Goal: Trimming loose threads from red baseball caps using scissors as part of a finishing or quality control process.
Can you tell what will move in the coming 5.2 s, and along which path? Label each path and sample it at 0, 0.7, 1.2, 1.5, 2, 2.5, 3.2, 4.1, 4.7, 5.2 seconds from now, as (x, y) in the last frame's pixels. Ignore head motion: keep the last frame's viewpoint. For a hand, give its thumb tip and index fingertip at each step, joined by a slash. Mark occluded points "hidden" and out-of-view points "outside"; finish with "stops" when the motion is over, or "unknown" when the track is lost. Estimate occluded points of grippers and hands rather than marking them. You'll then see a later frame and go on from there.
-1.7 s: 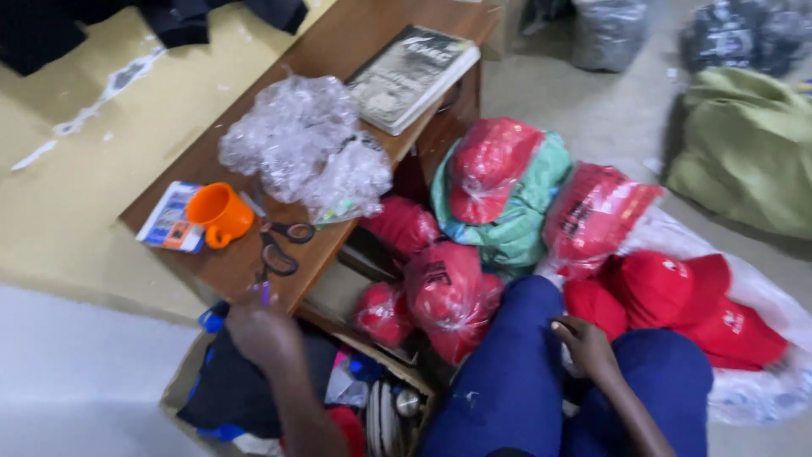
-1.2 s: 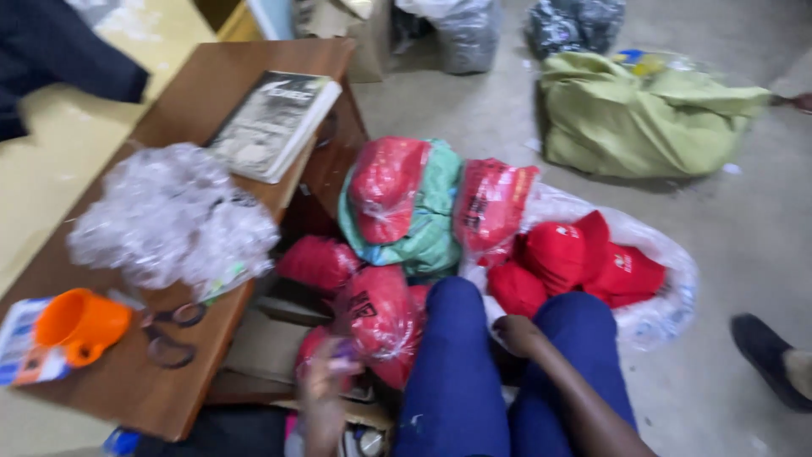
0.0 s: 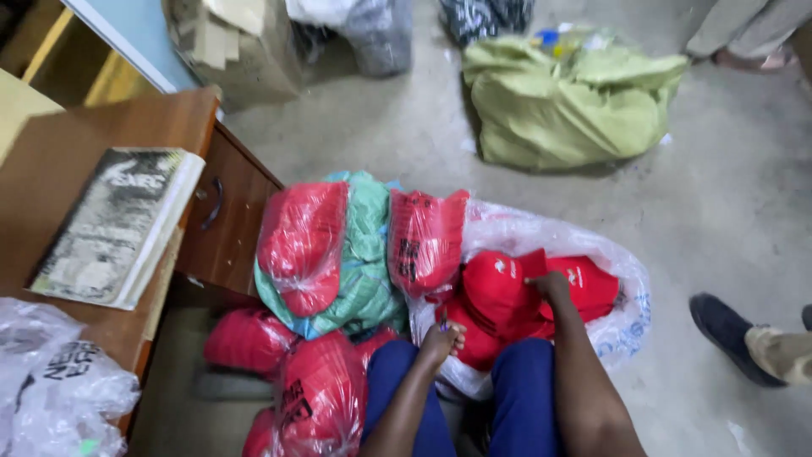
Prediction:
small purple thread snips: (444, 322) hidden hidden hidden (454, 423) (503, 424) (451, 378) stops
red KANU baseball cap: (504, 282) (481, 348) (465, 388) (472, 378) (472, 379) (505, 370) (493, 375) (487, 380) (487, 386) (488, 387)
left hand: (455, 332)/(465, 333) (423, 318)/(429, 314) (428, 317)/(430, 331) (436, 313)/(433, 324) (472, 442)/(472, 406) (502, 397)/(498, 371) (455, 386)/(457, 356) (452, 382)/(456, 362) (450, 381)/(458, 369) (453, 381)/(456, 362)
right hand: (528, 284)/(544, 290) (505, 392)/(503, 377) outside/(523, 434) (472, 388)/(486, 323) (523, 342)/(517, 323) (550, 387)/(519, 358) (539, 390)/(509, 354) (536, 398)/(505, 361) (533, 403)/(498, 366) (536, 406)/(500, 366)

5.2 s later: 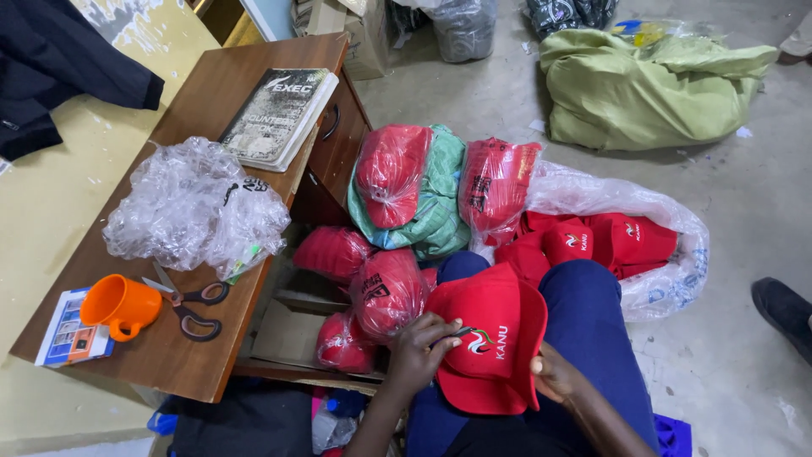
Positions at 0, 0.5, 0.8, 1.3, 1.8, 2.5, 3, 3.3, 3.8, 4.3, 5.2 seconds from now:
small purple thread snips: (457, 334) (456, 346) (468, 343) (470, 342) (470, 340) (471, 341) (479, 346) (483, 346) stops
left hand: (457, 342)/(459, 325) (462, 346)/(464, 323) (467, 350)/(472, 331) (466, 349)/(475, 341) (467, 350)/(470, 339) (469, 349)/(473, 338) (483, 350)/(482, 330) stops
right hand: (536, 364)/(502, 334) (529, 339)/(504, 320) (527, 331)/(503, 322) (523, 334)/(502, 316) (524, 338)/(501, 318) (526, 344)/(501, 320) (526, 345)/(507, 326) (522, 348)/(504, 329) (519, 351)/(505, 326) (528, 337)/(509, 315) (527, 335)/(505, 324)

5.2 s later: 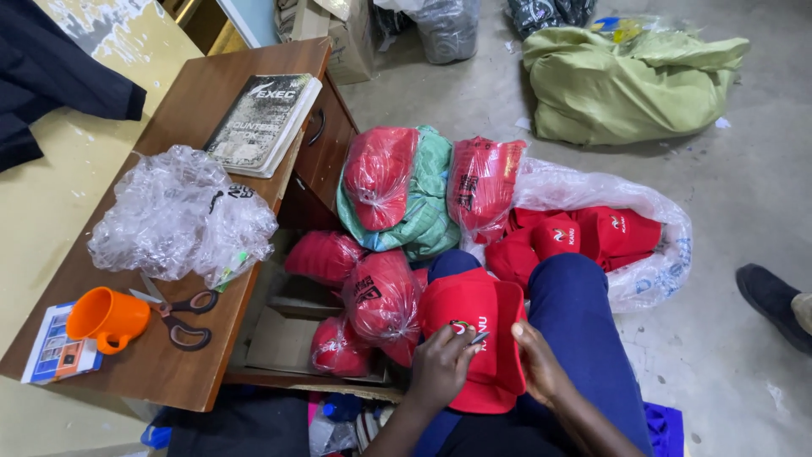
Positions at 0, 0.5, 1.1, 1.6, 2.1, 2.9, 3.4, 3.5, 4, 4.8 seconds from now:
small purple thread snips: (476, 339) (474, 339) (477, 352) (475, 352) (481, 352) (470, 406) (351, 324) (329, 351) (386, 358) (497, 373)
red KANU baseball cap: (475, 330) (475, 330) (478, 330) (480, 330) (478, 330) (475, 332) (417, 330) (378, 389) (342, 435) (342, 435)
red KANU baseball cap: (481, 396) (481, 396) (481, 396) (481, 396) (481, 396) (481, 396) (488, 333) (477, 338) (466, 327) (489, 305)
left hand: (471, 347)/(472, 328) (468, 347)/(473, 328) (475, 361)/(474, 341) (476, 359)/(476, 339) (482, 361)/(481, 341) (482, 419)/(505, 420) (364, 314)/(376, 300) (338, 342)/(349, 330) (423, 347)/(430, 343) (523, 389)/(506, 337)
right hand: (515, 328)/(494, 318) (514, 325)/(493, 322) (523, 321)/(497, 309) (529, 316)/(509, 302) (522, 321)/(496, 308) (529, 322)/(502, 310) (510, 352)/(484, 323) (504, 350)/(493, 325) (506, 382)/(488, 359) (544, 331)/(517, 314)

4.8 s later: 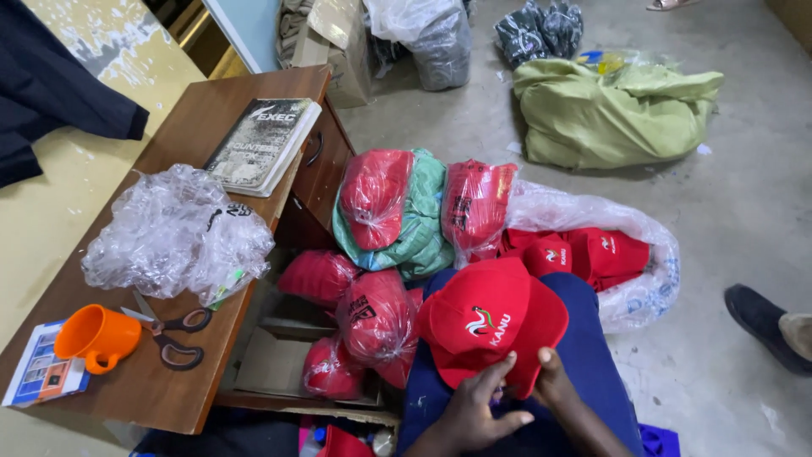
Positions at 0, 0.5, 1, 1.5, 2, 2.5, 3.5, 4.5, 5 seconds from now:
small purple thread snips: (496, 394) (461, 364) (462, 369) (467, 363) (464, 362) (462, 362) (461, 361) (437, 368) (440, 368)
red KANU baseball cap: (488, 324) (480, 342) stops
left hand: (522, 410)/(504, 357) (460, 377)/(464, 346) (463, 377)/(463, 360) (465, 371)/(468, 354) (462, 372)/(467, 356) (462, 372)/(464, 358) (462, 372)/(464, 356) (445, 371)/(447, 348) (448, 371)/(449, 351)
right hand: (542, 352)/(515, 335) (515, 342)/(491, 335) (511, 345)/(490, 334) (512, 342)/(491, 330) (509, 345)/(492, 331) (512, 343)/(492, 332) (515, 341)/(492, 333) (513, 358)/(487, 338) (515, 359)/(485, 341)

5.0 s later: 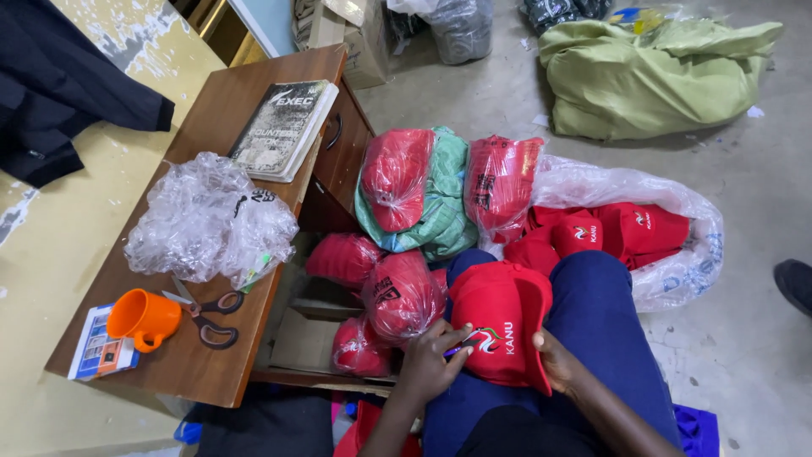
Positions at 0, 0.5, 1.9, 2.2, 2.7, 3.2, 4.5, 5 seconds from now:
small purple thread snips: (459, 348) (461, 344) (485, 347) (484, 346) (485, 347) stops
left hand: (467, 351)/(468, 331) (471, 351)/(471, 331) (486, 352)/(488, 330) stops

